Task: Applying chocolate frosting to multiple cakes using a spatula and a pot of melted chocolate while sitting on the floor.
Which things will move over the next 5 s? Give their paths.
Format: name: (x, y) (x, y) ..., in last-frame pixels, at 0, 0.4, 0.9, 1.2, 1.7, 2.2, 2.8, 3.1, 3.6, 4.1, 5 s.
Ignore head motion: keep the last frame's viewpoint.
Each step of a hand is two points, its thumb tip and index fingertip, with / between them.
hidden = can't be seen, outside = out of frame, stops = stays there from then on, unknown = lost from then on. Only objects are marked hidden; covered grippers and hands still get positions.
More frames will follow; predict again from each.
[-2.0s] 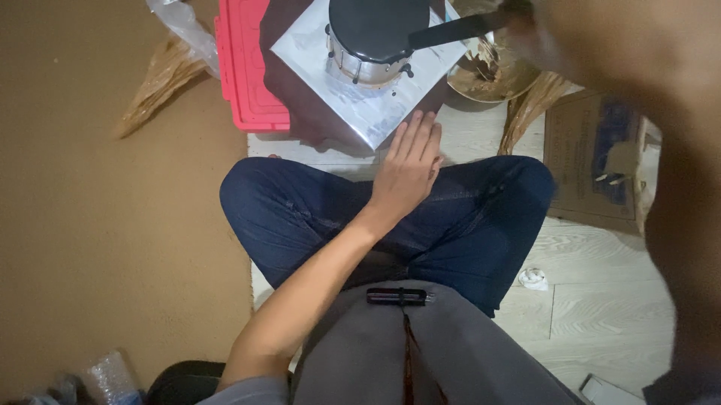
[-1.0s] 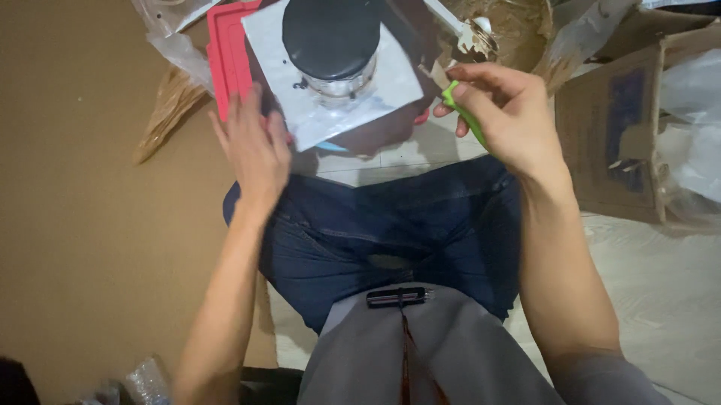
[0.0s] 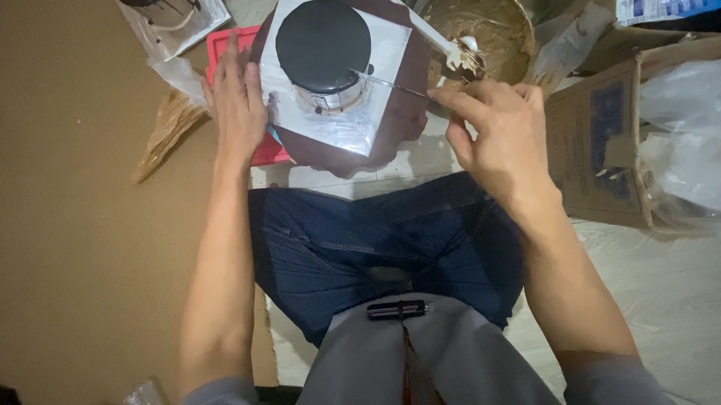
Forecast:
green-handled offset spatula: (426, 96) (423, 94) (426, 91) (423, 95) (430, 64) (403, 35) (399, 34) (399, 34) (422, 54) (422, 81) (432, 82)
left hand: (253, 68)/(233, 35) (253, 69)/(232, 38) (252, 72)/(231, 40) (254, 71)/(233, 41) (254, 71)/(231, 41) (249, 82)/(227, 54) (252, 86)/(228, 60) (251, 87)/(225, 60) (250, 84)/(225, 55) (257, 81)/(232, 52) (259, 83)/(233, 55)
right hand: (452, 123)/(432, 90) (453, 118)/(432, 89) (455, 120)/(435, 89) (452, 121)/(433, 92) (469, 63)/(444, 44) (446, 21)/(459, 18) (438, 31)/(439, 21) (442, 35)/(437, 24) (492, 48)/(439, 40) (461, 107)/(441, 79) (465, 107)/(448, 81)

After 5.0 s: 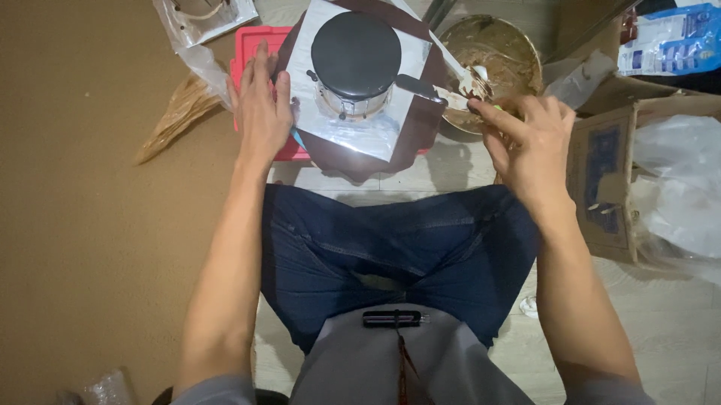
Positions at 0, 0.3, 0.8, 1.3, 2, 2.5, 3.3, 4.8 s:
green-handled offset spatula: (456, 101) (461, 115) (458, 102) (459, 97) (488, 113) (476, 151) outside (443, 150)
chocolate-topped cake on square silver board: (356, 70) (358, 74) (362, 75) (361, 76) (365, 76) (354, 81) (349, 82) (362, 88)
round dark brown turntable: (358, 90) (361, 90) (363, 88) (362, 88) (365, 89) (356, 92) (355, 94) (366, 103)
left hand: (286, 76)/(264, 45) (291, 108)/(268, 77) (310, 138)/(285, 106) (309, 139)/(284, 109) (309, 146)/(282, 117) (330, 181)/(303, 153) (318, 190)/(288, 159) (305, 145)/(293, 128)
right hand: (484, 129)/(473, 103) (484, 148)/(484, 123) (479, 127)/(473, 108) (478, 123)/(471, 107) (496, 142)/(500, 115) (471, 187)/(491, 161) outside (456, 171)/(452, 150)

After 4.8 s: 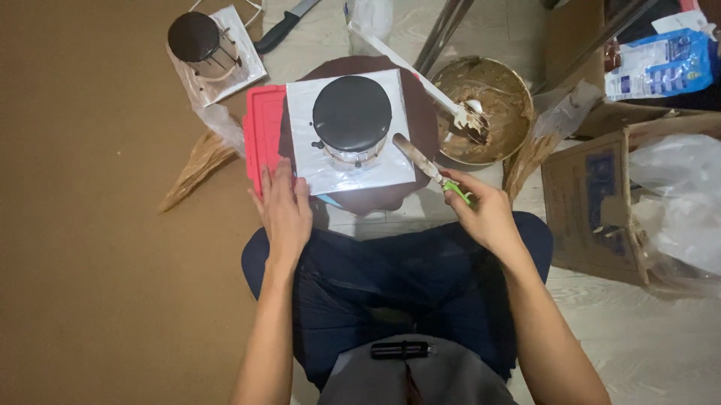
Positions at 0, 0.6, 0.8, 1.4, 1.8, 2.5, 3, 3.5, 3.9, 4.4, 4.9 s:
green-handled offset spatula: (434, 172) (406, 206) (386, 207) (379, 201) (381, 200) (409, 217) (417, 220) (562, 172) (710, 123) (465, 204) (419, 184)
chocolate-topped cake on square silver board: (351, 121) (358, 121) (355, 123) (355, 123) (356, 123) (352, 123) (351, 120) (340, 127) (345, 127) (340, 127) (336, 123)
left hand: (302, 178)/(291, 163) (343, 219)/(331, 197) (351, 227)/(341, 202) (350, 225)/(342, 202) (350, 226)/(342, 201) (334, 216)/(325, 197) (313, 205)/(308, 190) (296, 202)/(288, 187) (271, 161)/(264, 148) (299, 197)/(292, 178) (275, 166)/(275, 143)
right hand: (448, 192)/(443, 171) (421, 225)/(416, 208) (402, 227)/(394, 207) (391, 220)/(385, 202) (393, 220)/(387, 201) (420, 240)/(414, 216) (429, 242)/(426, 222) unknown

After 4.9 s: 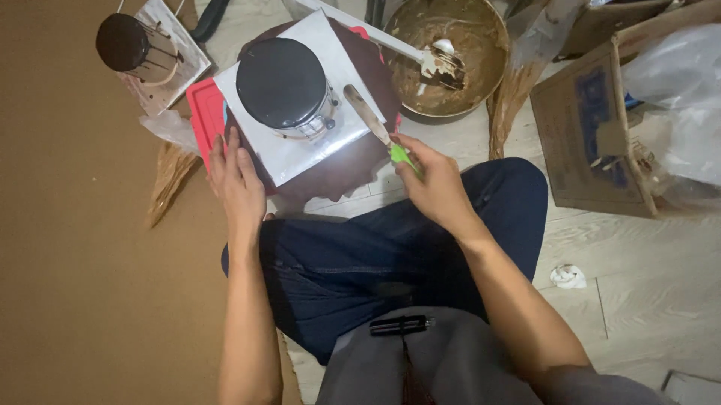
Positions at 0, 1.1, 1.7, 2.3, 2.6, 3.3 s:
green-handled offset spatula: (385, 137) (378, 144) (397, 182) outside outside outside
left hand: (240, 149)/(237, 127) (257, 173)/(246, 150) (267, 181)/(256, 156) (298, 203)/(280, 176) (304, 204)/(287, 178) (328, 204)/(305, 173)
right hand: (399, 167)/(387, 135) (399, 172)/(385, 145) (419, 196)/(402, 175) outside outside (555, 21)/outside

